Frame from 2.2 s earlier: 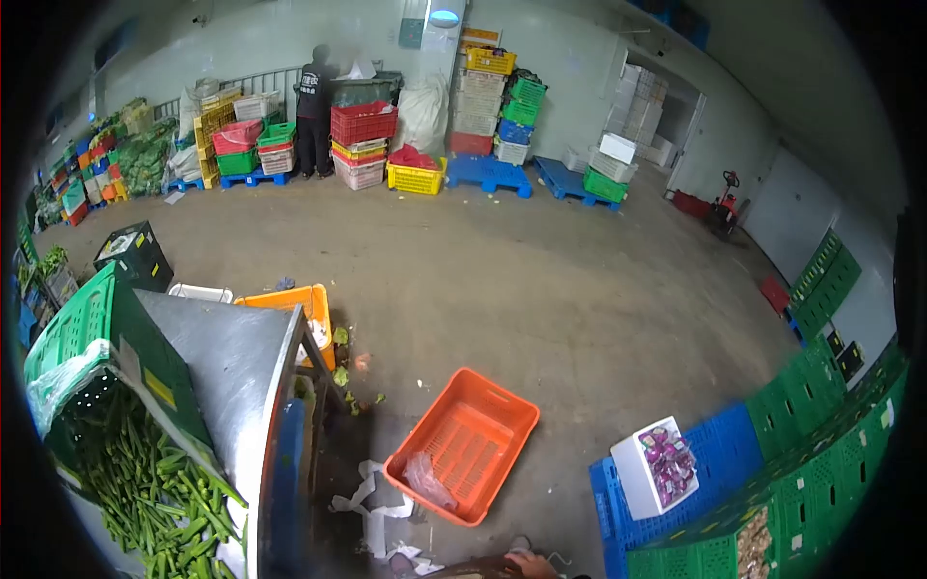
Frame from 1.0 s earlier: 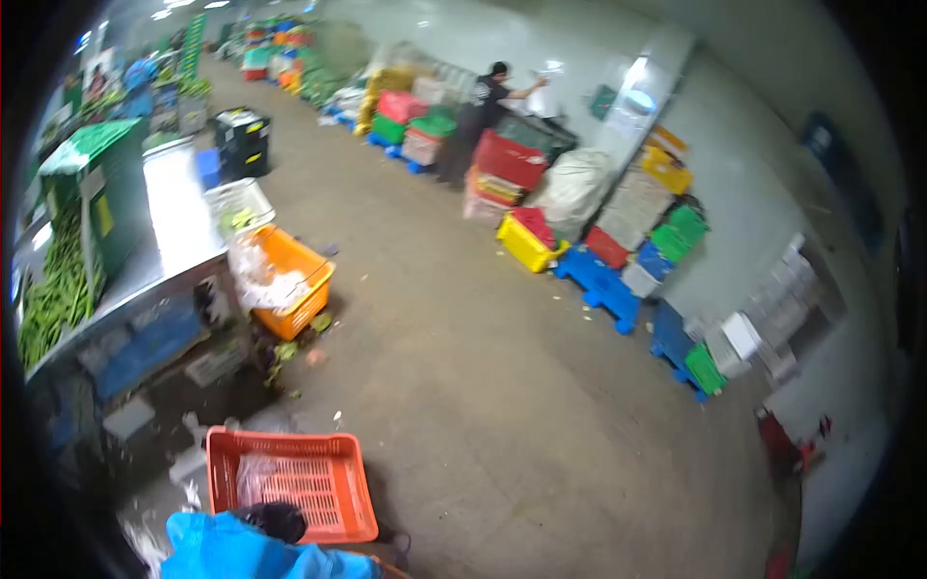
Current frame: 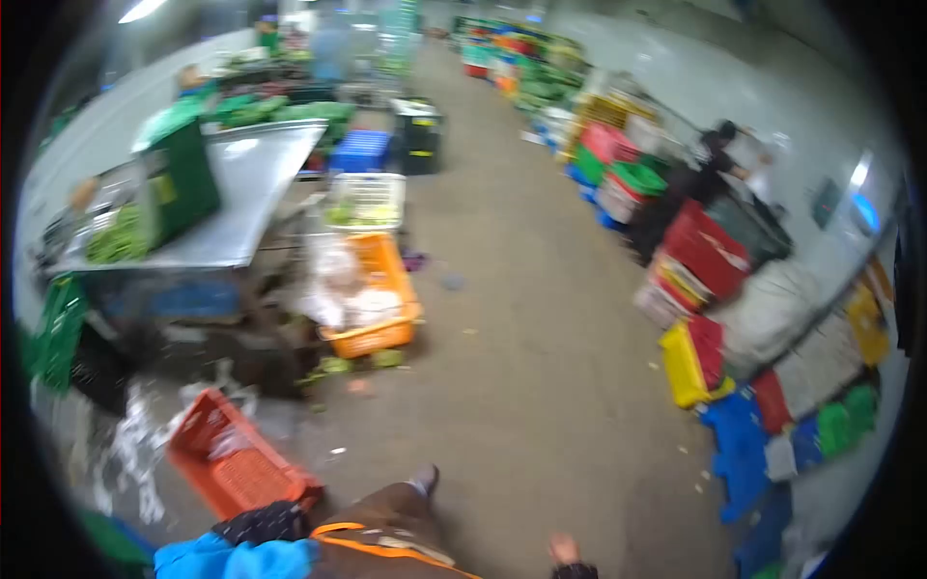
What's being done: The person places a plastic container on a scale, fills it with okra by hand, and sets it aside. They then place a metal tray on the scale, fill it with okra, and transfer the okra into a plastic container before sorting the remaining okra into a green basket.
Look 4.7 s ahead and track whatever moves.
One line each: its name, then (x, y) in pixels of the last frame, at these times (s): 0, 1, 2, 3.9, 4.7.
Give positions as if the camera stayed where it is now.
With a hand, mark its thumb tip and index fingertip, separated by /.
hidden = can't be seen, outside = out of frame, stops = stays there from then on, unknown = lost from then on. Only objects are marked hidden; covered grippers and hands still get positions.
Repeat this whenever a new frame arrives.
light green plastic basket: (639, 178) (639, 178) (639, 178) (644, 179) (654, 145)
left hand: (324, 503)/(325, 500) (469, 278)/(466, 280) (530, 189)/(528, 192) (622, 179)/(620, 181) (623, 144)/(626, 148)
right hand: (552, 537)/(551, 534) (571, 332)/(571, 332) (597, 229)/(595, 231) (650, 188)/(651, 194) (655, 158)/(657, 160)

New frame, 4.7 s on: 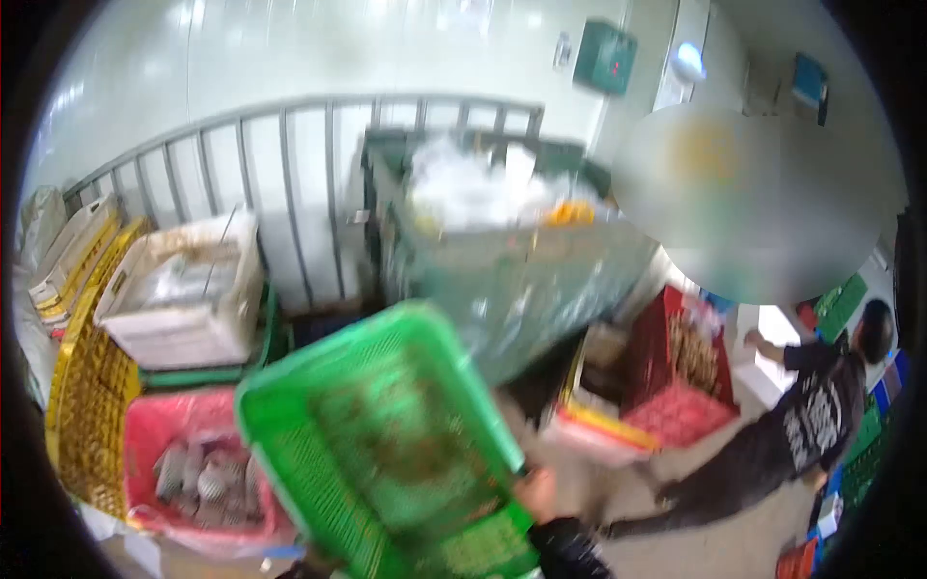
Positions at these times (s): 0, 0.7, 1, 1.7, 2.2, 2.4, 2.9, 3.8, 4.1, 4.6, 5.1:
light green plastic basket: (388, 441) (685, 548) (739, 577) (804, 537) (824, 513) (829, 513) hidden hidden hidden hidden hidden
left hand: (353, 555)/(330, 524) (569, 570)/(576, 538) (676, 570)/(683, 546) (783, 510)/(787, 498) (812, 488)/(812, 479) (818, 487)/(820, 481) (842, 495)/(845, 494) unknown
right hand: (510, 472)/(520, 464) outside unknown

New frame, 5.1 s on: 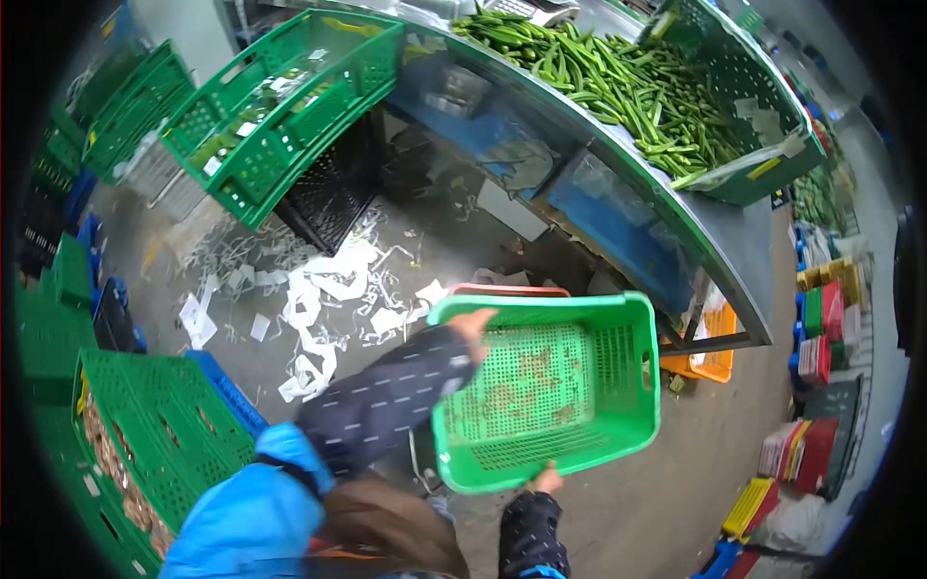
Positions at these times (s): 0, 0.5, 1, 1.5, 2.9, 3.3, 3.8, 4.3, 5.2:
light green plastic basket: (543, 388) (541, 380) (587, 343) stops
handful of okra: hidden hidden (499, 17) (513, 30) (555, 56) (591, 77) (613, 381) (543, 359) (543, 359)
handful of okra: hidden hidden hidden hidden hidden hidden hidden (627, 60) (568, 49)
left hand: (485, 352)/(491, 322) (236, 458)/(233, 443) (310, 196)/(310, 141) (509, 22)/(531, 5) (532, 14)/(567, 9) (574, 25)/(614, 22) (629, 272)/(655, 282) (619, 70)/(640, 58) (542, 58)/(564, 58)
right hand: (553, 466)/(554, 462) (521, 465)/(530, 460) (591, 316)/(611, 315) (522, 25)/(497, 48) (560, 9)/(548, 20) (598, 22)/(589, 34) (643, 273)/(638, 247) (628, 119)/(634, 134) (575, 48)/(572, 61)

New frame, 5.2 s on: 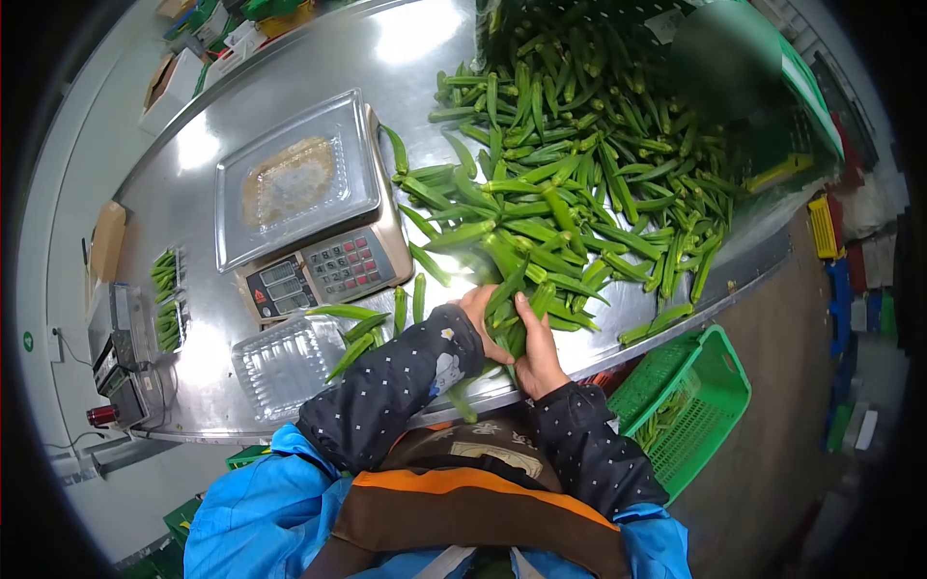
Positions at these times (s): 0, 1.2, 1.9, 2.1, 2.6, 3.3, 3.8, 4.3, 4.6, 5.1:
handful of okra: (514, 307) (710, 442) hidden hidden hidden hidden hidden hidden hidden hidden
handful of okra: (369, 326) (369, 326) (383, 344) (379, 355) (393, 331) (486, 357) (642, 401) hidden hidden hidden
clear plastic bag: hidden hidden (351, 345) (351, 345) (351, 345) (379, 353) (349, 366) stops
few okra pods: hidden hidden hidden hidden hidden hidden hidden (413, 281) (410, 302) (375, 315)
left hand: (510, 361)/(500, 288) (649, 458)/(671, 427) (402, 390)/(353, 347) (406, 400)/(351, 359) (422, 382)/(369, 338) (402, 398)/(381, 385) (416, 325)/(382, 291) (415, 311)/(399, 283) (408, 326)/(395, 306) (384, 368)/(391, 306)
right hand: (522, 300)/(519, 293) (690, 486)/(683, 484) (510, 399)/(507, 367) (471, 360)/(481, 339) (390, 349)/(401, 333) (458, 346)/(454, 329) (657, 408)/(631, 375) (697, 439)/(709, 430) (587, 377)/(593, 356) (533, 359)/(533, 342)

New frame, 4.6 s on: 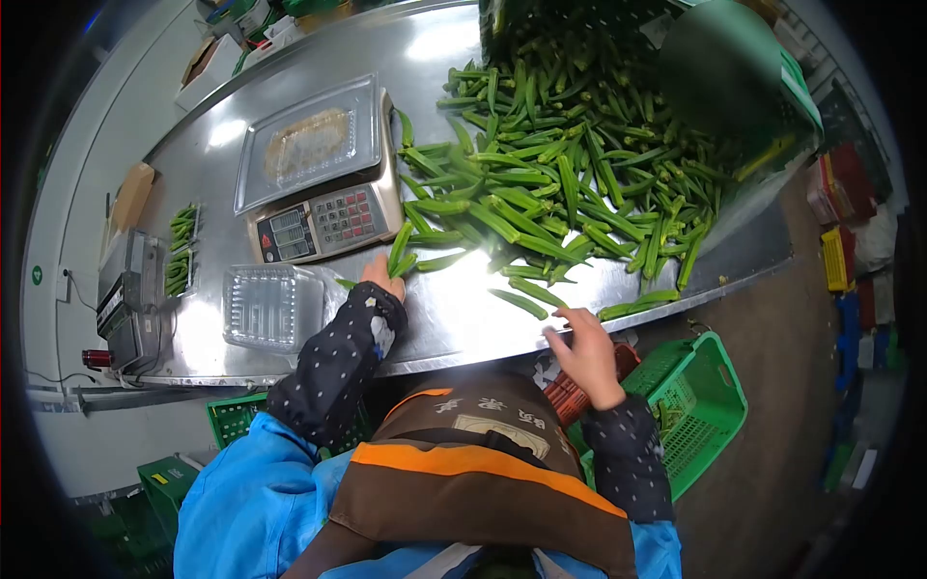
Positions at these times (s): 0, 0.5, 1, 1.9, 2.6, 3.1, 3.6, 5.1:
few okra pods: (398, 258) (356, 238) (746, 457) hidden hidden hidden hidden hidden
few okra pods: hidden hidden hidden (598, 244) (567, 281) (553, 274) (608, 283) hidden
left hand: (393, 278)/(385, 261) (354, 281)/(372, 234) (696, 474)/(710, 441) (489, 332)/(498, 315) (449, 310)/(464, 299) (522, 291)/(518, 268) (560, 267)/(567, 258) (527, 334)/(528, 331)
right hand: (557, 337)/(564, 316) (502, 312)/(504, 297) (712, 456)/(715, 424) (621, 253)/(618, 236) (590, 279)/(578, 265) (576, 267)/(552, 252) (604, 280)/(610, 260) (693, 274)/(708, 260)

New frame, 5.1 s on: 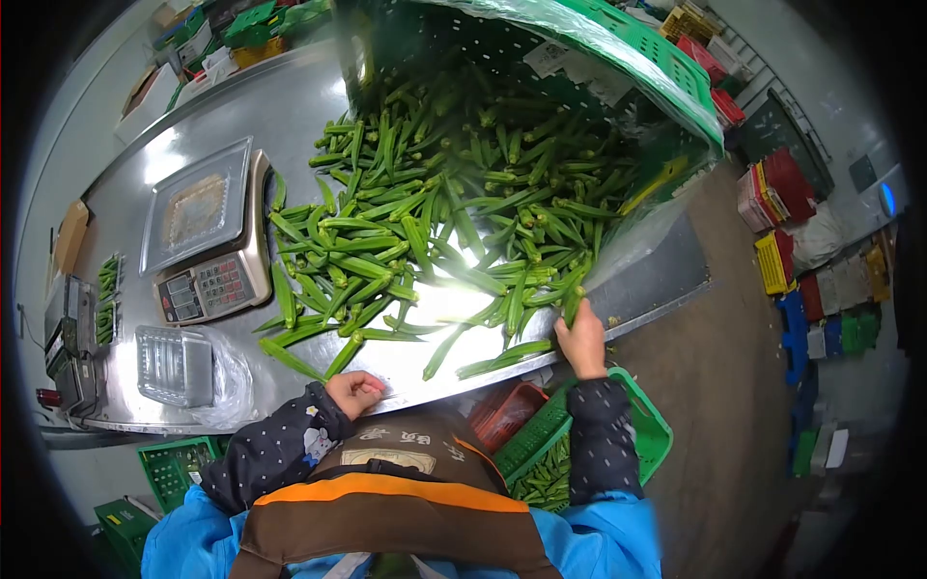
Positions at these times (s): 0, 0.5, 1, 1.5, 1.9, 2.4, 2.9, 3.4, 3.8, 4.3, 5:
okra pod: hidden (547, 299) (541, 304) (569, 387) hidden hidden hidden hidden hidden hidden hidden
long okra pod: (290, 358) (290, 358) (290, 358) (300, 362) (301, 359) (298, 360) (313, 355) hidden hidden hidden hidden
okra pod: hidden hidden hidden (268, 326) (268, 326) (268, 326) (268, 326) (282, 322) (249, 345) (231, 360) (260, 354)
pair of okra pods: hidden hidden hidden hidden hidden hidden hidden hidden (336, 360) (275, 352) (561, 448)
left hand: (377, 396)/(380, 392) (370, 400)/(374, 395) (352, 404)/(355, 401) (268, 372)/(278, 353) (284, 373)/(281, 352) (269, 364)/(284, 350) (294, 365)/(298, 354) (281, 339)/(277, 321) (243, 360)/(256, 353) (227, 378)/(236, 367) (259, 376)/(264, 359)
right hand: (564, 324)/(583, 306) (589, 318)/(583, 306) (558, 312)/(561, 300) (574, 405)/(580, 383) (346, 368)/(330, 355) (298, 366)/(294, 362) (291, 386)/(299, 361) (605, 467)/(612, 462) (323, 376)/(328, 365) (295, 344)/(276, 329) (550, 471)/(560, 457)

